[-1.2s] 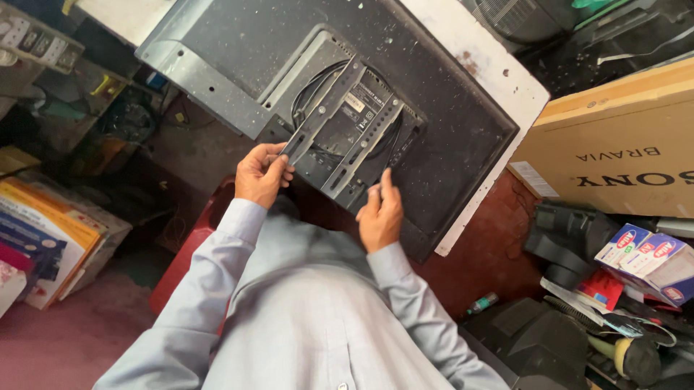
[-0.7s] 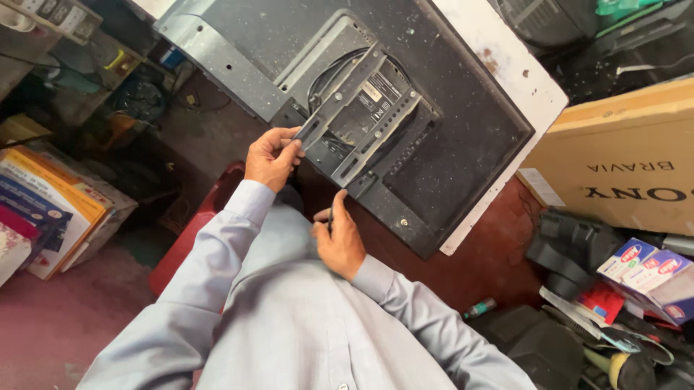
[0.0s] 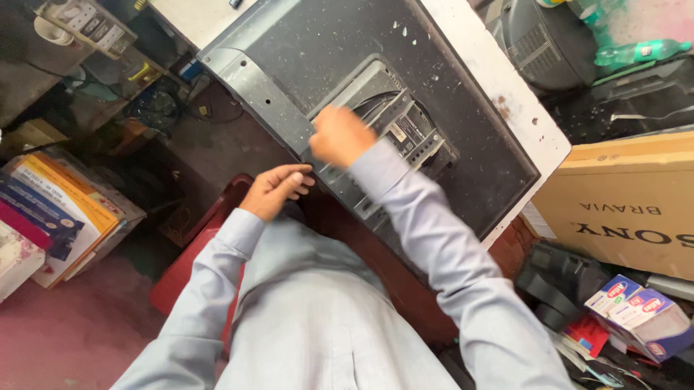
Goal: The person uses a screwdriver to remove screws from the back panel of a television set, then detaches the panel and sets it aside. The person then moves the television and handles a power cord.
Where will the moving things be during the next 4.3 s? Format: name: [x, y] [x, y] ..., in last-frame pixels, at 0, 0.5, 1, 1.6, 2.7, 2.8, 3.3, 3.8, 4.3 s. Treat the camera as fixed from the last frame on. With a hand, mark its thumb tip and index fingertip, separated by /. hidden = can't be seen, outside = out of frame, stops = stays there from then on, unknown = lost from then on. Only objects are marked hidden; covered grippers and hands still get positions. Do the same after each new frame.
coiled black power cord: [388, 121] [382, 136] [391, 139] [389, 141] [384, 135] [386, 133] [388, 130] [380, 135] [375, 140]
left hand: [297, 177]/[307, 169] [310, 169]/[314, 162] [385, 127]/[399, 114] [416, 110]/[416, 110] [414, 105]/[423, 99] [415, 103]/[422, 100] [418, 100]/[426, 92] [327, 129]/[313, 119] [306, 165]/[331, 179]
right hand: [317, 137]/[325, 136] [405, 82]/[404, 77] [428, 105]/[426, 101] [437, 111]/[436, 108] [430, 121]/[437, 104] [431, 120]/[430, 107] [439, 120]/[440, 98] [434, 115]/[431, 98] [449, 60]/[470, 63]

